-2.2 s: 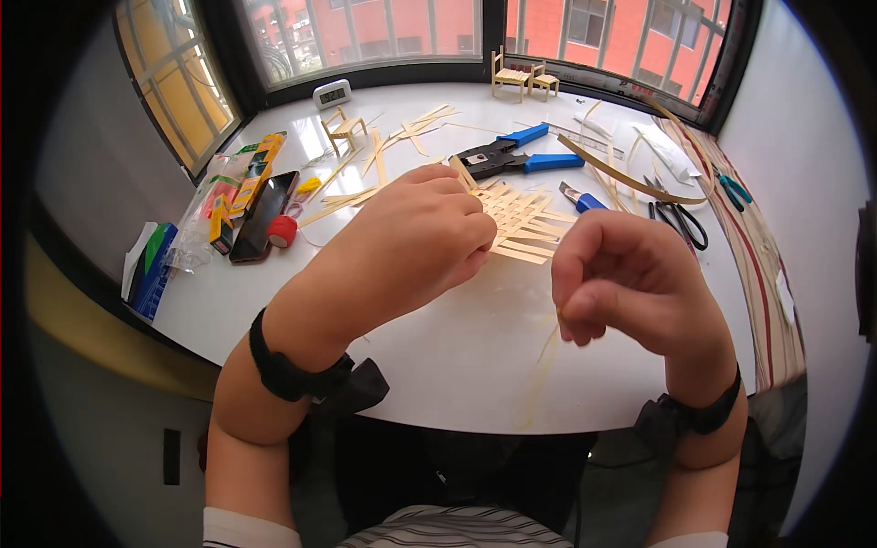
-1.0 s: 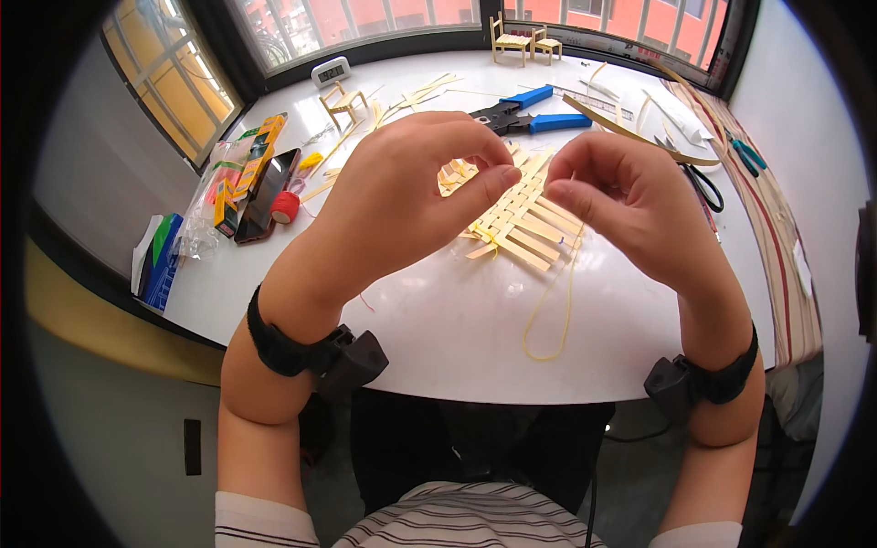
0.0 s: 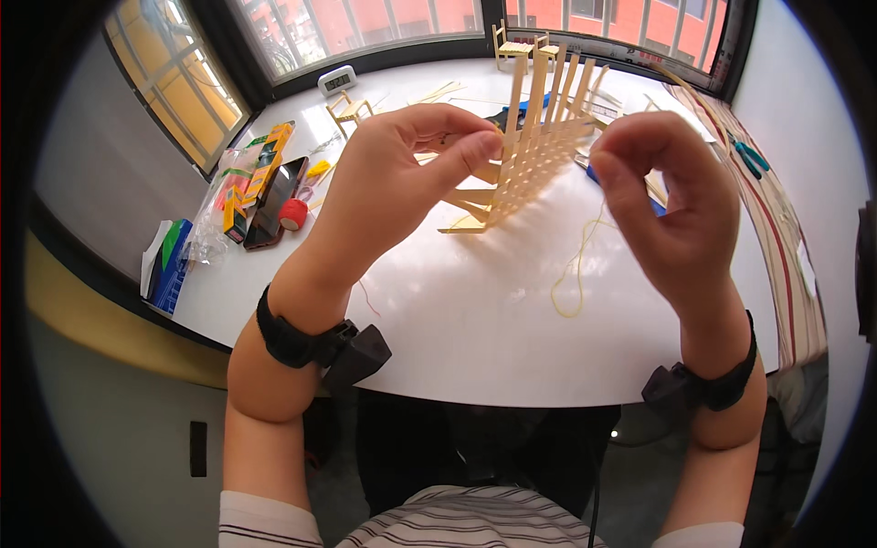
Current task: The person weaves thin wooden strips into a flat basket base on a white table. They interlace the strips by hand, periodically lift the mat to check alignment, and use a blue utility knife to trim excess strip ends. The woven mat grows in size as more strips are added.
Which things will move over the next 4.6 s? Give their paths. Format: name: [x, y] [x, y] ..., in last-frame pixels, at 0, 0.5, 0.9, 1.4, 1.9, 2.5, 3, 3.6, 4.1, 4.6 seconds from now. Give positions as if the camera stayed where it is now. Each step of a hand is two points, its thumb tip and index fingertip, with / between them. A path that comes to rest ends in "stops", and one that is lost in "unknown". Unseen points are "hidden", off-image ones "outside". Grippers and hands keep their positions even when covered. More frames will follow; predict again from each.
woven wooden strip mat: [532, 162] [557, 192] [558, 195] [558, 195] [550, 204] [534, 186] [536, 157] [523, 180] [477, 255] [487, 262]
yellow string: [578, 267] [579, 285] [578, 284] [579, 285] [577, 275] [564, 281] [565, 256] [545, 259] [541, 280] [597, 260]
left hand: [493, 151]/[491, 144] [520, 160]/[521, 151] [520, 171]/[519, 154] [524, 173]/[524, 155] [531, 174]/[537, 162] [449, 93]/[526, 158] [524, 244]/[551, 202] [515, 238]/[519, 223] [494, 234]/[494, 225] [500, 260]/[491, 252]
right hand: [602, 160]/[606, 145] [571, 183]/[582, 174] [578, 179]/[583, 173] [570, 180]/[580, 174] [564, 178]/[576, 146] [565, 215]/[571, 193] [582, 257]/[572, 238] [564, 257]/[548, 239] [542, 265]/[534, 217] [637, 282]/[645, 276]

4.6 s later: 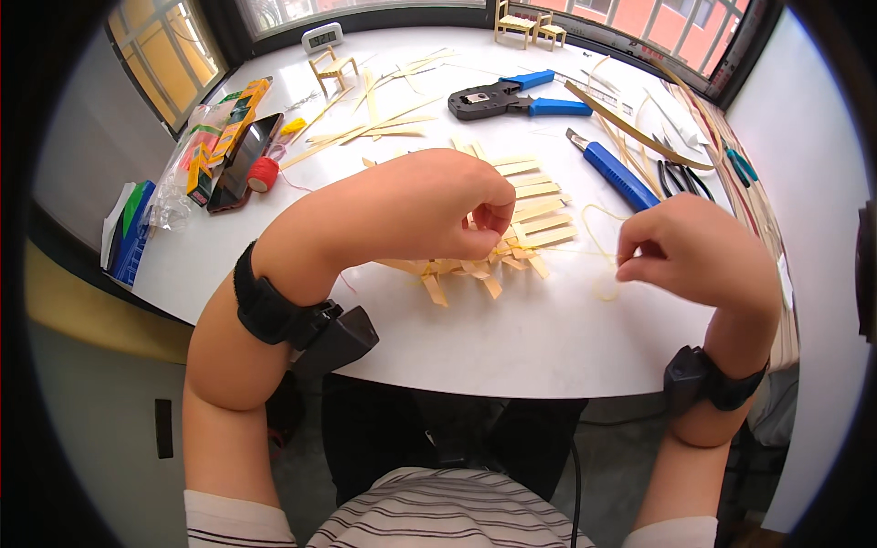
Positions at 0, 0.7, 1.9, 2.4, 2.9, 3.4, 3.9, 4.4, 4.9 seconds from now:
yellow string: [592, 247] [585, 183] [527, 225] [520, 231] [521, 236] stops
left hand: [489, 238]/[479, 228] [487, 239]/[477, 229] [490, 233]/[482, 225] [495, 213]/[509, 195] [517, 236]/[537, 193] [512, 231]/[500, 223] [492, 229]/[480, 227] [497, 231]/[483, 226] [504, 230]/[486, 222]
right hand: [630, 273]/[637, 268] [590, 148]/[586, 121] [535, 214]/[537, 223] [528, 226]/[520, 228] [531, 225]/[520, 225] [532, 218]/[532, 222] [531, 238]/[537, 224] [526, 232]/[519, 226] [523, 240]/[523, 228]

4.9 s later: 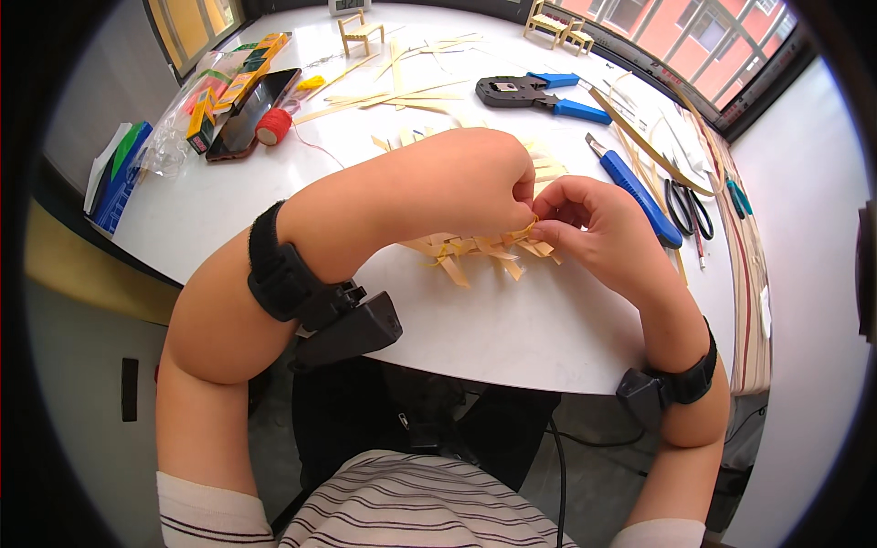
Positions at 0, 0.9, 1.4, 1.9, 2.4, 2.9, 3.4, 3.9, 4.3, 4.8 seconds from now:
yellow string: [529, 227] [544, 214] [539, 222] [538, 210] [527, 223] [544, 199] [536, 208] [537, 205] stops
left hand: [522, 220]/[502, 209] [504, 190]/[488, 187] [487, 200]/[471, 199] [487, 194]/[470, 195] [485, 200]/[477, 200] [530, 186]/[513, 178] [524, 199]/[527, 189] [521, 211]/[515, 198] [524, 213]/[514, 199] [530, 218]/[515, 208]
right hand: [536, 232]/[536, 221] [572, 218]/[571, 222] [572, 234]/[577, 236] [567, 203]/[565, 212] [543, 204]/[535, 215] [538, 212]/[533, 207] [539, 214]/[534, 213] [541, 212]/[535, 210] [546, 215]/[539, 210] [548, 210]/[543, 205]

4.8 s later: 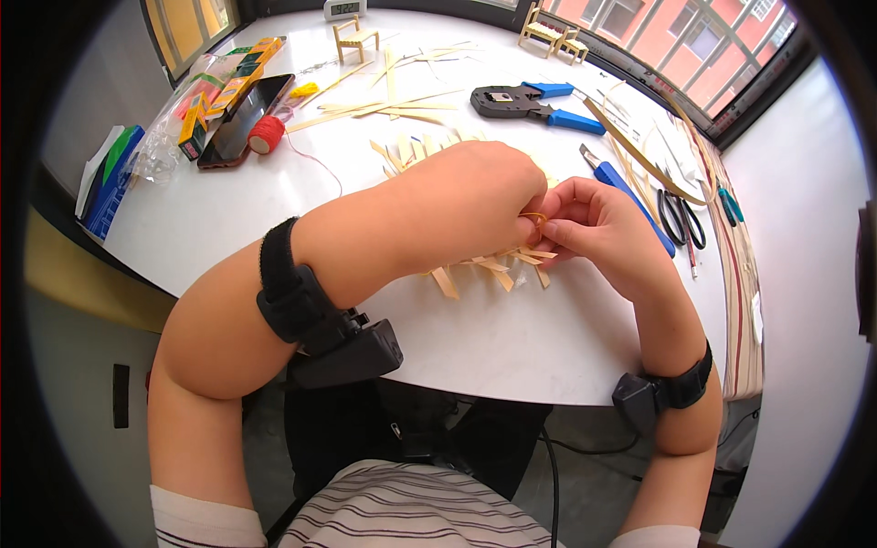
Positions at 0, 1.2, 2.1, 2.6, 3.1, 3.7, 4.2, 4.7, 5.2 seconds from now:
yellow string: [537, 216] [537, 208] [543, 203] [540, 211] [536, 217] [533, 217] [533, 217] [535, 221] [528, 235]
left hand: [524, 231]/[508, 220] [534, 202]/[519, 188] [527, 230]/[511, 214] [524, 223]/[514, 211] [528, 222]/[513, 211] [522, 217]/[512, 208] [524, 220]/[512, 209] [531, 201]/[505, 198] [485, 200]/[461, 197]
right hand: [541, 222]/[537, 217] [535, 225]/[528, 223] [544, 216]/[539, 208] [547, 225]/[544, 221] [538, 232]/[539, 222] [538, 232]/[538, 227] [537, 227]/[537, 226] [550, 234]/[551, 232] [565, 254]/[565, 250]

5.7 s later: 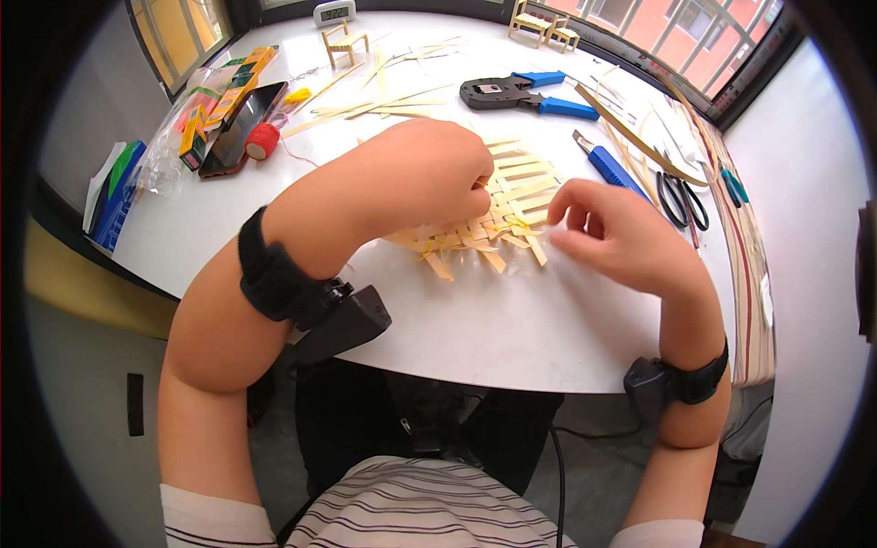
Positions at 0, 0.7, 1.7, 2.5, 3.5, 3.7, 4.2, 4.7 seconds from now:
woven wooden strip mat: [480, 219] [480, 219] [480, 219] [480, 219] [468, 224] [468, 228] [466, 240] [466, 240]
yellow string: [528, 222] [579, 187] [563, 183] [568, 185] [549, 170] [551, 172] [568, 176] [568, 176]
blue utility knife: [617, 173] [618, 175] [600, 206] [598, 204] [610, 192] [608, 196] [601, 217] [594, 212]
left hand: [474, 192]/[450, 189] [506, 209]/[494, 202] [499, 211]/[490, 214] [497, 213]/[488, 216] [498, 201]/[487, 202] [501, 201]/[492, 203] [499, 227]/[489, 225] [495, 217]/[484, 219]
right hand: [563, 234]/[569, 226] [621, 192]/[624, 162] [633, 234]/[604, 190] [629, 234]/[602, 187] [631, 219]/[610, 178] [630, 221]/[609, 179] [629, 241]/[601, 197] [621, 237]/[592, 193]

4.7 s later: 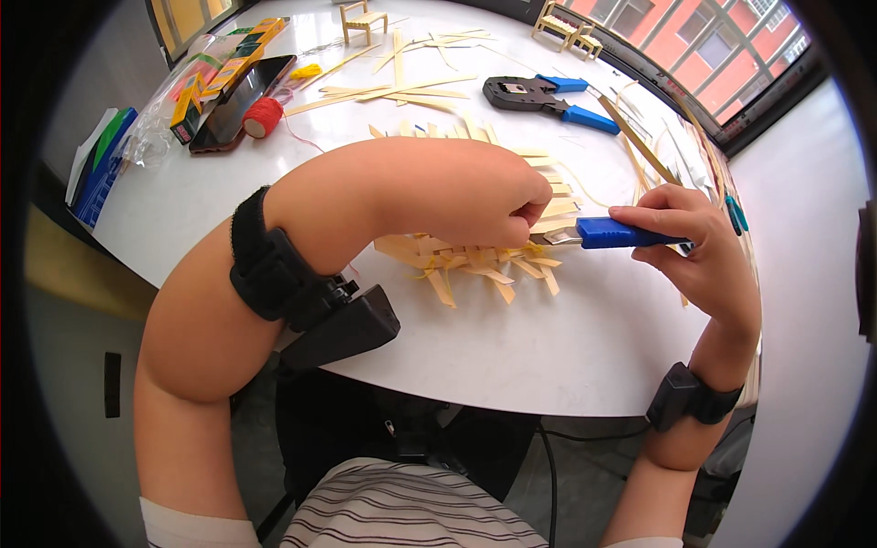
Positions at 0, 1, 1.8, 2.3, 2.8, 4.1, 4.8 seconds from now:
woven wooden strip mat: [482, 249] [482, 249] [482, 249] [482, 249] [482, 249] [533, 245] [543, 259]
blue utility knife: [617, 233] [634, 206] [637, 181] [654, 200] stops
left hand: [515, 227]/[502, 227] [513, 228]/[502, 229] [467, 81]/[453, 74] [439, 96]/[446, 86] [442, 114]/[450, 102] [491, 226]/[520, 184] [506, 252]/[526, 210]
right hand: [636, 259]/[615, 213] [653, 226]/[637, 188] [643, 208]/[644, 169] [630, 196]/[632, 157] [570, 202]/[580, 178] [598, 206]/[590, 188] [575, 231]/[561, 229]

